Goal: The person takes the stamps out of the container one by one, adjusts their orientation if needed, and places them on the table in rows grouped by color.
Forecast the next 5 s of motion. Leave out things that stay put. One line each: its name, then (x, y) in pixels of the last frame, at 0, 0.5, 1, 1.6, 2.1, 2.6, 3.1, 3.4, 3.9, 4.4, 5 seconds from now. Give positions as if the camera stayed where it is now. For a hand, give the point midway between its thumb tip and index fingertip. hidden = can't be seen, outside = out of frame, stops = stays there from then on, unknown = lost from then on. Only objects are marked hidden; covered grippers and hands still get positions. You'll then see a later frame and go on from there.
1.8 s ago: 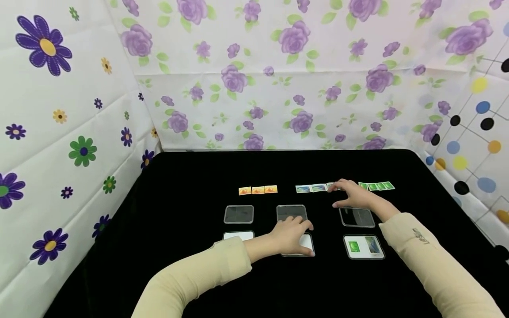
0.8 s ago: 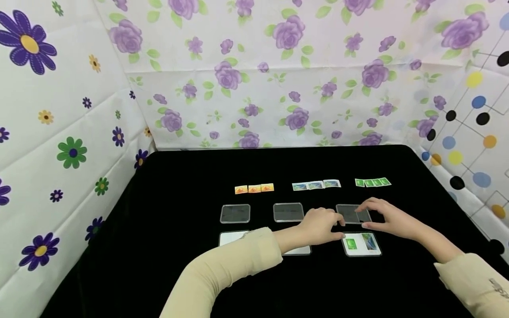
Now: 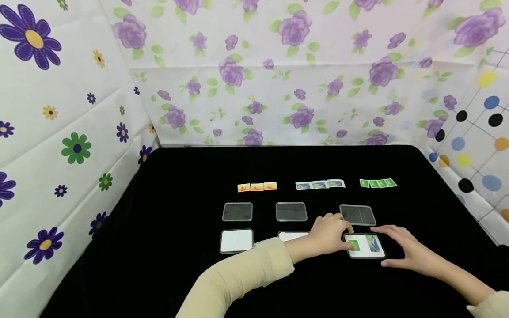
small green stamp: (355, 246) (353, 245) (354, 244) (353, 243) (353, 243) (352, 243) (353, 240) (352, 239) (353, 237) (355, 229) (362, 214)
left hand: (349, 238) (350, 243) (350, 242) (349, 241) (350, 241) (349, 241) (348, 239) (348, 238) (348, 236) (350, 227) (357, 213)

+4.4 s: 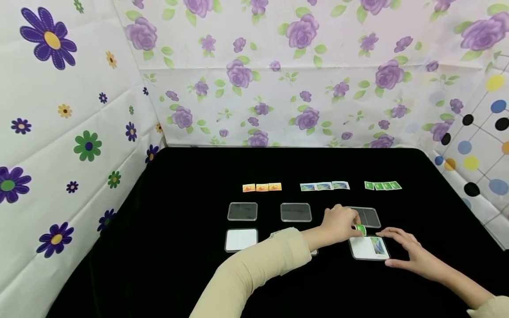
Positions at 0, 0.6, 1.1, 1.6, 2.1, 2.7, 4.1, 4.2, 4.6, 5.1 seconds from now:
small green stamp: (360, 231) (368, 216) (368, 205) (369, 187) (362, 183) stops
left hand: (355, 229) (362, 215) (363, 203) (362, 189) (358, 184) (358, 184) (353, 185) (353, 186) (348, 185) (346, 188)

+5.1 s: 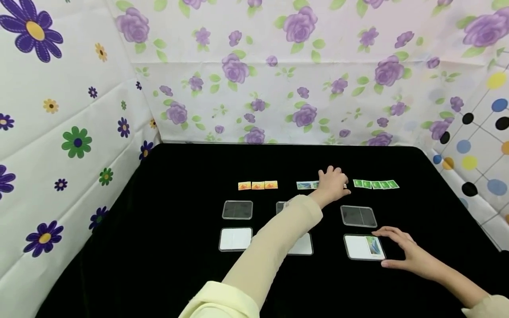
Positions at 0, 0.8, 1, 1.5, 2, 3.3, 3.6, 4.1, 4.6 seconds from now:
left hand: (343, 187) (337, 195) (338, 198) (352, 219) (367, 241) (368, 242) (368, 242) (366, 245) (363, 242)

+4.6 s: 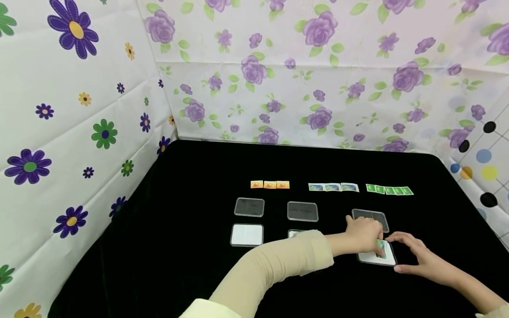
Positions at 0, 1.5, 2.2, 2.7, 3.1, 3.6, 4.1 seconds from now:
blue landscape stamp: (381, 248) (370, 241) (349, 226) (327, 208) (307, 193) (298, 184) (300, 184)
left hand: (375, 246) (361, 234) (339, 219) (316, 203) (299, 189) (291, 181) (292, 181)

